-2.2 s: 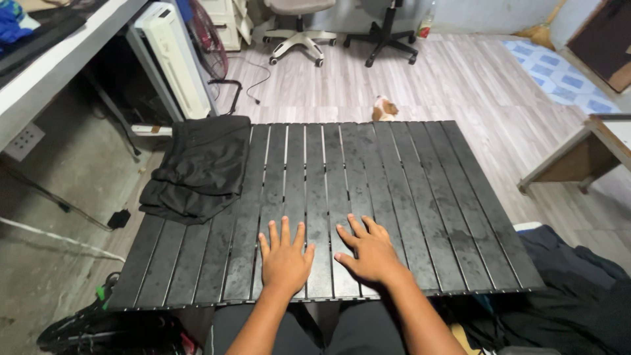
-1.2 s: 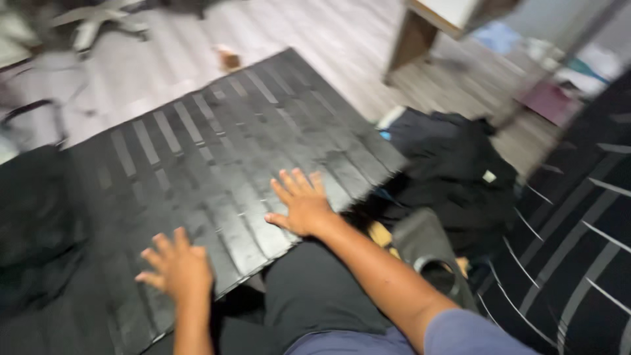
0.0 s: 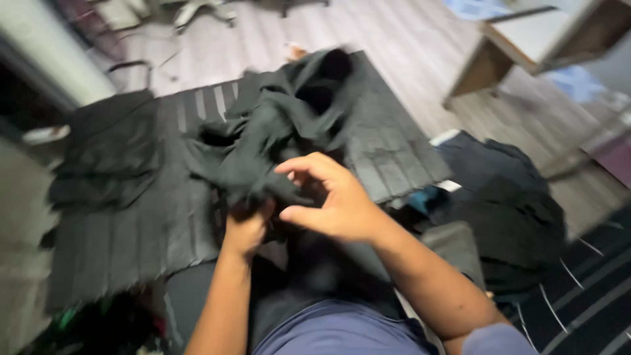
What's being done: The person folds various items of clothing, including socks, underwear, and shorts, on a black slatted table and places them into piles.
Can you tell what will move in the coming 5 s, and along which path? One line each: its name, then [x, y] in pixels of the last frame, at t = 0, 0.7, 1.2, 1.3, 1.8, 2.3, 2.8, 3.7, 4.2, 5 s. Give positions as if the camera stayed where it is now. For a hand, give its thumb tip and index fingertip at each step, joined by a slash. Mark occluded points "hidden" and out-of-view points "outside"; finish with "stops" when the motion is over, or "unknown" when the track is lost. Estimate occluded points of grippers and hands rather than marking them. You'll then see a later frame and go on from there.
black garment with a white tag: [276, 133] [225, 207] [273, 203] [275, 201] [284, 198] [290, 204] [295, 214] [293, 217] [288, 219] [278, 209]
left hand: [273, 200]/[268, 177] [105, 212]/[141, 186] [165, 223]/[158, 217] [168, 226]/[164, 230] [228, 200]/[235, 205] [295, 289]/[290, 285] [233, 210]/[233, 186] [258, 221]/[259, 215] [235, 219]/[232, 188] [221, 197]/[221, 176]
right hand: [287, 216]/[281, 171] [344, 169]/[341, 161] [379, 182]/[386, 168] [379, 197]/[388, 184] [314, 180]/[322, 167] [323, 154]/[306, 155] [321, 153]/[300, 165] [293, 192]/[273, 192] [299, 192]/[293, 185] [303, 177]/[300, 160]

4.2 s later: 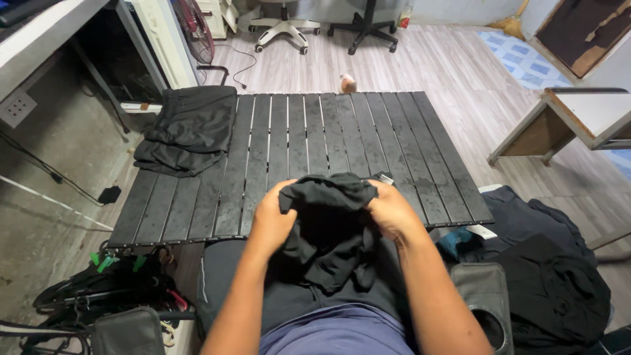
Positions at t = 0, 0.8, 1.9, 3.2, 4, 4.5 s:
black garment with a white tag: [328, 227] [322, 216] [324, 201] [312, 210] [311, 193] [303, 225]
left hand: [291, 208]/[295, 181] [288, 183]/[291, 166] [302, 175]/[309, 167] [304, 183]/[303, 156] [184, 147]/[175, 143] [328, 177]/[328, 156]
right hand: [353, 199]/[348, 191] [360, 186]/[359, 171] [357, 155]/[359, 138] [334, 180]/[321, 180] [446, 131]/[440, 119] [348, 182]/[343, 172]

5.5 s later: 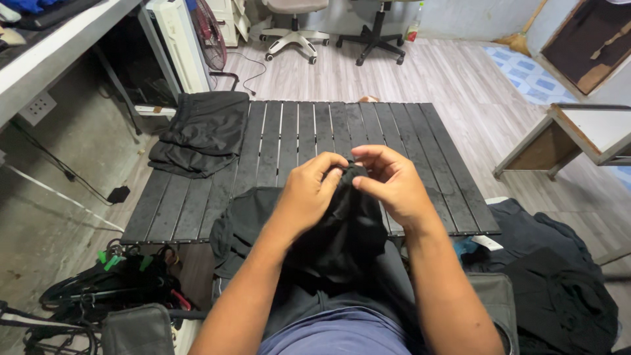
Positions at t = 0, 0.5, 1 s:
black garment with a white tag: [315, 232] [330, 224] [321, 233]
left hand: [339, 168]/[342, 161] [327, 164]/[331, 163] [326, 166]/[330, 160]
right hand: [356, 178]/[354, 160] [401, 150]/[407, 142] [372, 226]/[352, 188]

